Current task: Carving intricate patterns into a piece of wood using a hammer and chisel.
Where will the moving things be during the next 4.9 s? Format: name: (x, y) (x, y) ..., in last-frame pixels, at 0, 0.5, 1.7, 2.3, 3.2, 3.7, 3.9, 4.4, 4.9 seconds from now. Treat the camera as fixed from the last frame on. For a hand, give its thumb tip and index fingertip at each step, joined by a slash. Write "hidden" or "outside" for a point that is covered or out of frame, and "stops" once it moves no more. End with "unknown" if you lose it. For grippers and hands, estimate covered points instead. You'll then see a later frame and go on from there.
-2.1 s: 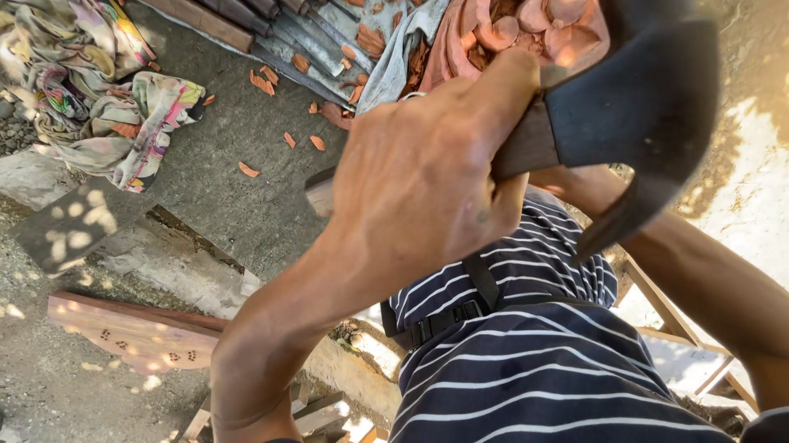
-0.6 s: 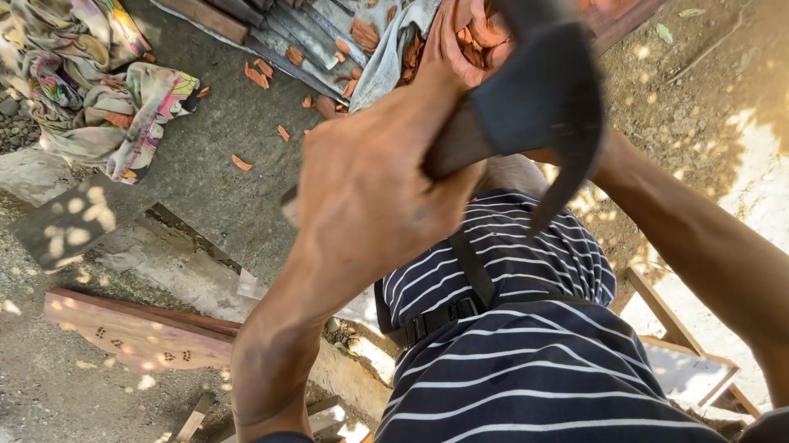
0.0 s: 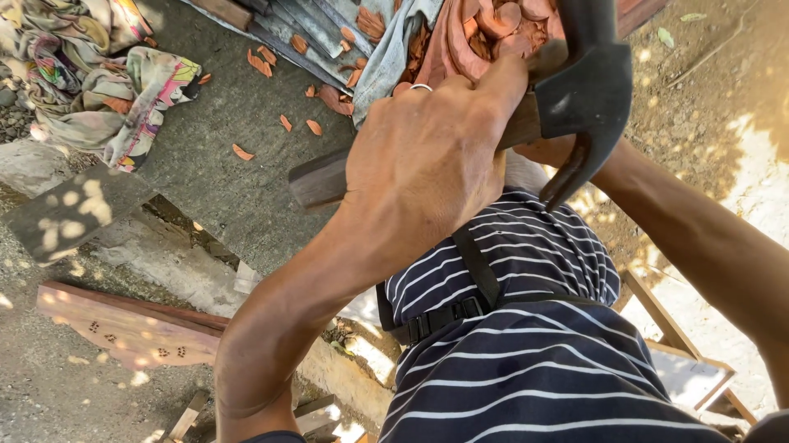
black claw hammer: (538, 111) (540, 127) (536, 128) (538, 114) (529, 129) (531, 125) (409, 164) (279, 265) (279, 249)
chisel with olive-brown wooden handle: (546, 59) (547, 72) (534, 75) (541, 59) (534, 85) (531, 85) (587, 62) outside outside
left hand: (494, 139)/(508, 39) (491, 153)/(498, 98) (492, 153)/(511, 69) (489, 150)/(524, 33) (484, 142)/(498, 67) (482, 147)/(499, 81) (420, 169)/(397, 140) (302, 260)/(265, 250) (319, 225)/(292, 209)
right hand: (488, 114)/(488, 97) (504, 139)/(507, 120) (505, 122)/(502, 102) (478, 112)/(474, 87) (504, 120)/(507, 106) (508, 129)/(513, 123) (535, 98)/(539, 96) (381, 4)/outside outside

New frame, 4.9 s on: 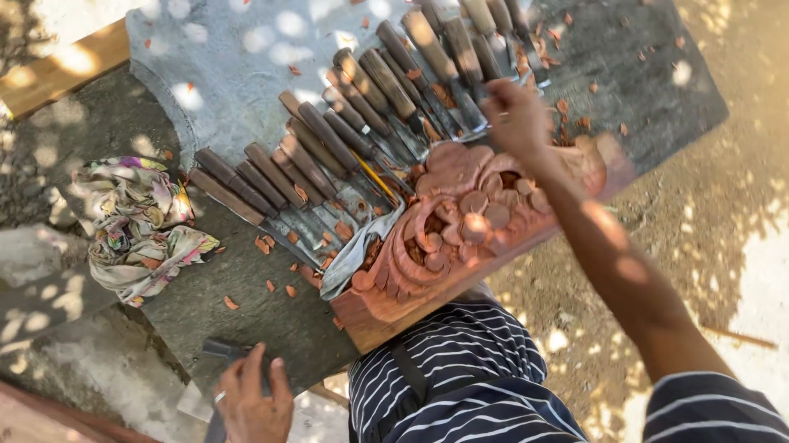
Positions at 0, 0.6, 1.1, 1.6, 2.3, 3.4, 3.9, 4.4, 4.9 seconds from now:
wide flat chisel with long dark handle: (367, 153) (356, 133) (403, 165) (501, 378) (477, 354) (476, 349) (481, 347) (483, 346) (478, 342)
left hand: (280, 361)/(262, 345) (455, 299)/(431, 289) (428, 309)/(404, 307) (515, 400)/(497, 378) (486, 361)/(462, 355) (481, 354)/(471, 350) (487, 353)/(472, 347) (487, 349)/(474, 344) (485, 345)/(472, 341)
right hand: (482, 101)/(487, 92) (371, 183)/(355, 135) (421, 190)/(389, 177) (502, 391)/(486, 345) (450, 359)/(457, 336) (441, 348)/(451, 330) (446, 346)/(454, 330) (451, 345)/(456, 332) (445, 343)/(453, 329)

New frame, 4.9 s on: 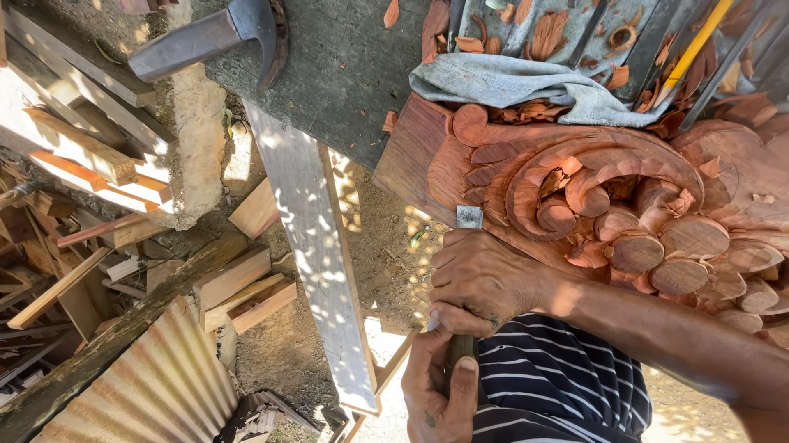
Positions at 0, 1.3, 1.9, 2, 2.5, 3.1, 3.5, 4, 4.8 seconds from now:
wide flat chisel with long dark handle: (462, 338) (476, 333) (456, 346) (461, 339) (434, 374) (402, 328) (400, 320) (392, 305) (412, 322)
left hand: (464, 355)/(458, 325) (480, 349)/(476, 323) (455, 362)/(456, 337) (462, 357)/(463, 332) (425, 395)/(429, 373) (398, 346)/(405, 326) (395, 340)/(400, 322) (388, 319)/(391, 303) (402, 349)/(404, 316)
right hand: (441, 310)/(463, 306) (443, 308)/(464, 300) (425, 332)/(461, 316) (431, 318)/(464, 307) (428, 398)/(458, 352) (397, 319)/(433, 291) (393, 299)/(422, 287) (389, 279)/(412, 276) (407, 293)/(429, 296)

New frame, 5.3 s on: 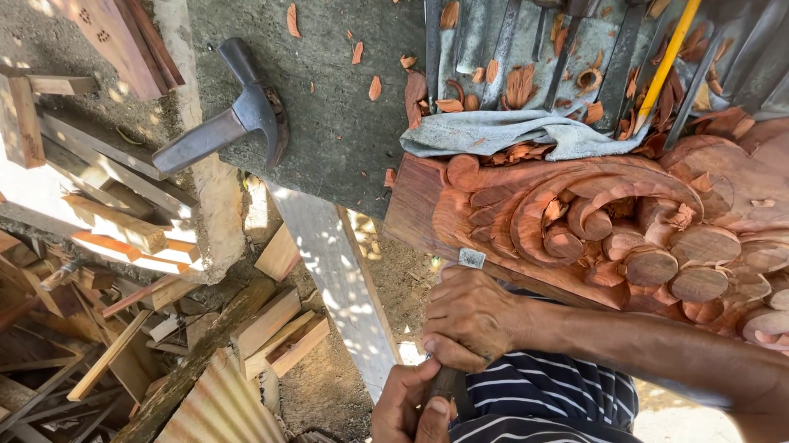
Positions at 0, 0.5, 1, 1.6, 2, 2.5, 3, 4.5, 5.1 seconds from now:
wide flat chisel with long dark handle: (446, 372) (438, 361) (415, 335) (468, 385) (463, 387) (452, 383) (445, 362) (557, 413) (583, 370)
left hand: (437, 393)/(438, 373) (433, 379)/(435, 356) (412, 363)/(417, 344) (495, 429)/(482, 422) (489, 429)/(482, 419) (464, 423)/(466, 410) (448, 432)/(455, 392) (577, 331)/(564, 290) (573, 335)/(555, 292)
right hand: (433, 342)/(452, 340) (426, 335)/(442, 328) (414, 325)/(431, 318) (451, 380)/(471, 366) (442, 369)/(457, 366) (438, 368)/(457, 354) (432, 344)/(452, 337) (544, 403)/(570, 413) (605, 372)/(606, 369)

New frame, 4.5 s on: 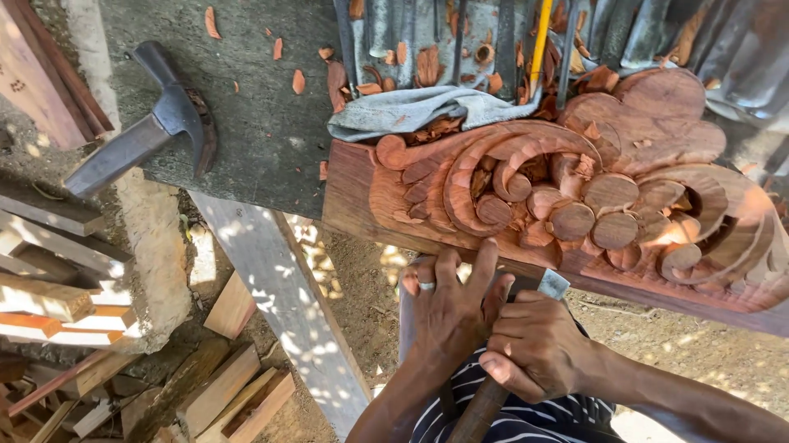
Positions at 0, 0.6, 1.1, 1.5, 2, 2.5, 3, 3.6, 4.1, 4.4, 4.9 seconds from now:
black claw hammer: (159, 126) (159, 126) (159, 126) (159, 126) (159, 126) (122, 166) (230, 377) outside (570, 341) (576, 340) (584, 361)
wide flat chisel with long dark handle: (505, 369) (521, 318) (459, 23) outside outside outside outside hidden hidden hidden hidden
narrow gouge with brown wooden handle: hidden hidden hidden hidden outside outside (562, 148) (506, 217) (502, 166) (501, 157) hidden
left hand: (509, 284)/(492, 248) (506, 287)/(482, 246) (450, 253)/(419, 232) (428, 270)/(411, 241) (177, 171)/(132, 129) (142, 181)/(119, 173) (268, 370)/(251, 359) outside (531, 361)/(553, 370) (542, 352)/(562, 360) (553, 371)/(574, 390)
right hand: (487, 354)/(515, 363) (531, 300)/(537, 307) (466, 34)/outside (382, 9)/outside (292, 45)/outside (403, 16)/(418, 8) (508, 217)/(510, 191) (508, 257)/(497, 239) (521, 223)/(512, 220) (516, 225)/(514, 220) (514, 215)/(516, 218)

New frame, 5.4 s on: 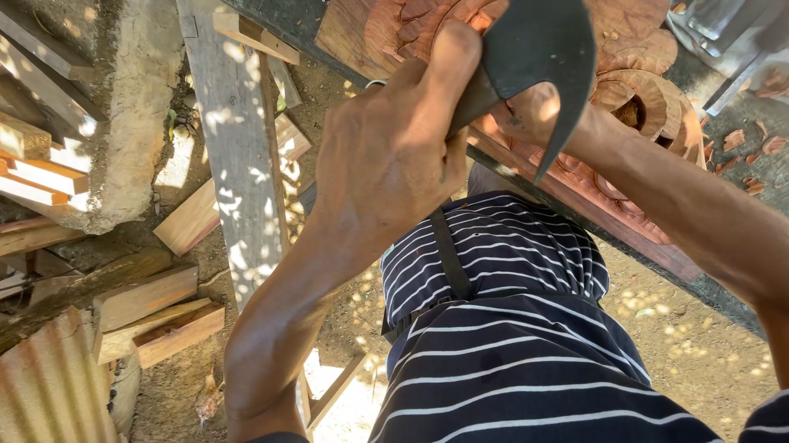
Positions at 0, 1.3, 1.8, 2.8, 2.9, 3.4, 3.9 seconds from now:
black claw hammer: (491, 81) (461, 95) (491, 79) (436, 88) (434, 82) (475, 89) (479, 85)
narrow gouge with brown wooden handle: hidden (487, 21) (514, 19) (561, 15) outside hidden hidden
left hand: (461, 111)/(463, 40) (433, 132)/(427, 58) (457, 95)/(464, 51) (410, 126)/(409, 53) (405, 120)/(403, 49) (429, 78)/(436, 55) (425, 63)/(431, 48)
right hand: (490, 96)/(489, 91) (487, 106)/(481, 95) (497, 114)/(493, 104) (504, 97)/(502, 92) (485, 93)/(485, 85) (488, 103)/(477, 80) (504, 110)/(499, 93)

